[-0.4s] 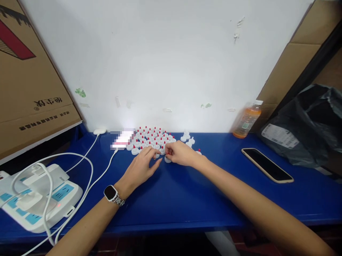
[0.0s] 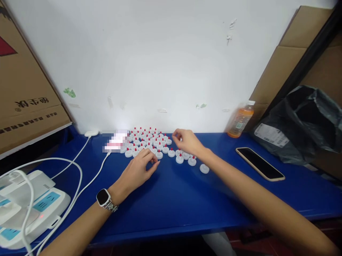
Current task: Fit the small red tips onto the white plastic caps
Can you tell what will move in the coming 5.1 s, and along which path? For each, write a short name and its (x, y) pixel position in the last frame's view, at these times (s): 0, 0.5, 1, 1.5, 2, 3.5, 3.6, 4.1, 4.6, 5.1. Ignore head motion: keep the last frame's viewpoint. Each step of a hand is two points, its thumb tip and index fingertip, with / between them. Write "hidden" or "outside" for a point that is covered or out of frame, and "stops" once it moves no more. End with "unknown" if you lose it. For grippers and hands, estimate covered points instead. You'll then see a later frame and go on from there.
white plastic cap: hidden (169, 141) (122, 167) (125, 169) (137, 168) (156, 158) (157, 157) hidden hidden hidden
small red tip: hidden hidden hidden (139, 158) (150, 153) (156, 153) (157, 153) hidden hidden hidden
left hand: (157, 162)/(156, 164) (160, 152)/(161, 147) (129, 169)/(130, 166) (130, 171)/(132, 168) (141, 170)/(142, 167) (150, 154)/(149, 159) (150, 155)/(148, 159) (179, 156)/(174, 160) (178, 155)/(173, 159) (174, 151)/(170, 154)
right hand: (174, 138)/(172, 138) (173, 137)/(171, 139) (144, 161)/(143, 159) (139, 161)/(140, 158) (150, 156)/(150, 155) (158, 157)/(154, 150) (160, 155)/(157, 148) (188, 137)/(187, 135) (184, 138)/(185, 138) (184, 142)/(184, 142)

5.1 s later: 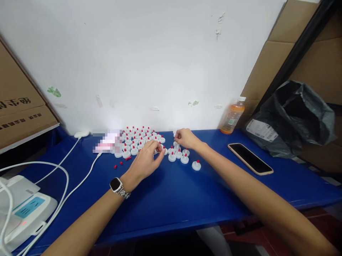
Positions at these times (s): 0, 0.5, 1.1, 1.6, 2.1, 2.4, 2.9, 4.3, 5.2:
white plastic cap: (176, 142) (138, 156) (116, 165) (116, 164) (118, 165) (118, 166) (133, 165) (150, 160) hidden
small red tip: hidden hidden hidden hidden hidden (137, 150) (141, 155) (152, 154) hidden
left hand: (164, 149)/(161, 153) (144, 156)/(144, 158) (128, 163)/(127, 168) (128, 162)/(126, 168) (129, 163)/(128, 167) (129, 163)/(127, 169) (144, 166)/(145, 155) (137, 153)/(137, 154) (167, 143)/(168, 142)
right hand: (176, 140)/(177, 140) (146, 144)/(146, 147) (141, 151)/(141, 151) (138, 153)/(138, 151) (138, 152)/(141, 150) (137, 150)/(137, 151) (141, 156)/(142, 158) (153, 157)/(151, 157) (180, 136)/(178, 137)

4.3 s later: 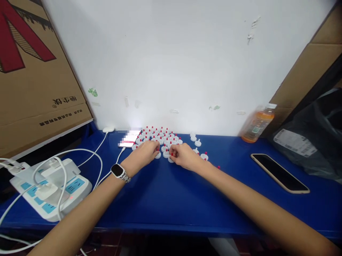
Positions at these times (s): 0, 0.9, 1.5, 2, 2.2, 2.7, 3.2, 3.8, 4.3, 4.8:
white plastic cap: hidden (196, 139) (146, 158) (147, 162) (152, 163) (152, 165) (155, 160) (161, 160) (160, 163) (161, 165)
left hand: (158, 151)/(157, 152) (188, 144)/(189, 144) (153, 160)/(151, 161) (152, 165)/(150, 166) (155, 165)/(153, 167) (155, 166)/(154, 168) (158, 163)/(159, 163) (165, 162)/(166, 154) (165, 166)/(165, 157) (167, 167)/(161, 144)
right hand: (172, 156)/(170, 156) (198, 139)/(197, 140) (164, 157)/(162, 156) (161, 153)/(161, 152) (161, 153)/(161, 152) (162, 154)/(162, 153) (161, 151)/(160, 153) (159, 151)/(165, 154) (158, 153)/(167, 155) (158, 159)/(169, 159)

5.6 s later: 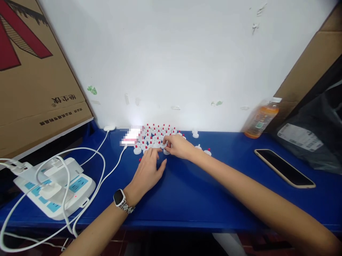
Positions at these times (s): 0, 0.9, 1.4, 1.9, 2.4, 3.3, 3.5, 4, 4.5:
white plastic cap: (196, 135) (184, 142) (140, 166) (153, 162) (176, 155) (178, 152) (177, 156) hidden hidden
small red tip: hidden hidden hidden (164, 147) (180, 147) (179, 147) (177, 151) hidden hidden
left hand: (164, 160)/(163, 153) (185, 152)/(183, 141) (143, 168)/(144, 165) (156, 164)/(155, 166) (180, 158)/(178, 158) (176, 163)/(175, 145) (173, 162)/(171, 155) (173, 155)/(172, 154) (174, 155)/(174, 156)
right hand: (166, 148)/(164, 147) (188, 139)/(188, 140) (153, 154)/(154, 152) (165, 149)/(164, 148) (179, 147)/(185, 148) (177, 150)/(184, 151) (178, 152)/(178, 152) (186, 136)/(184, 135) (195, 129)/(194, 130)

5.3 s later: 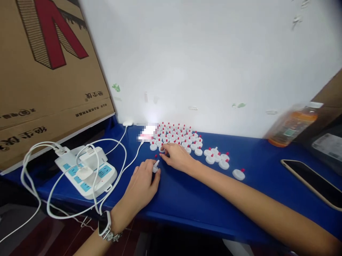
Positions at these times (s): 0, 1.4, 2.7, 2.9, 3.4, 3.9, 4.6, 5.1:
white plastic cap: (156, 167) (190, 164) (200, 150) hidden hidden hidden hidden hidden
white plastic cap: (215, 151) (215, 151) (215, 151) (215, 151) (212, 142) (152, 165) (160, 165) (191, 159)
small red tip: (160, 154) (195, 158) hidden hidden hidden hidden hidden hidden
small red tip: (157, 156) (157, 156) (157, 156) (157, 156) (157, 156) (157, 156) (166, 155) (196, 151)
left hand: (158, 170)/(158, 168) (194, 168)/(192, 167) (186, 159)/(182, 162) (208, 163)/(201, 164) (211, 155)/(207, 148) (156, 168)/(154, 172) (163, 168)/(159, 170) (192, 162)/(193, 162)
right hand: (162, 155)/(161, 152) (195, 161)/(199, 160) (198, 142)/(197, 139) (223, 143)/(222, 143) (217, 138)/(216, 140) (167, 156)/(166, 155) (165, 156)/(167, 155) (197, 151)/(198, 153)

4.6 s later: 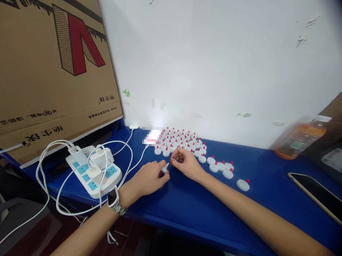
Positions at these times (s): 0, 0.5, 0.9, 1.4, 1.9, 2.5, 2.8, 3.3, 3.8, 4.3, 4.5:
white plastic cap: (165, 169) (196, 165) (197, 168) (198, 166) (198, 164) (198, 164) (198, 164) hidden hidden hidden hidden
small red tip: (171, 160) (202, 158) (201, 162) (199, 161) (200, 159) hidden hidden hidden hidden hidden hidden
left hand: (167, 173)/(164, 175) (197, 168)/(198, 168) (198, 171)/(196, 171) (204, 175)/(203, 162) (186, 152)/(185, 143) (183, 146)/(183, 148) (186, 148)/(187, 143) (217, 169)/(220, 153) (205, 150)/(205, 138) (196, 153)/(197, 139) (192, 150)/(194, 141)
right hand: (170, 160)/(172, 160) (203, 158)/(204, 160) (200, 162)/(202, 164) (199, 163)/(201, 166) (205, 159)/(202, 154) (195, 158)/(194, 160) (196, 158)/(195, 153) (220, 168)/(219, 154) (204, 144)/(203, 137) (197, 147)/(198, 137) (194, 145)/(192, 136)

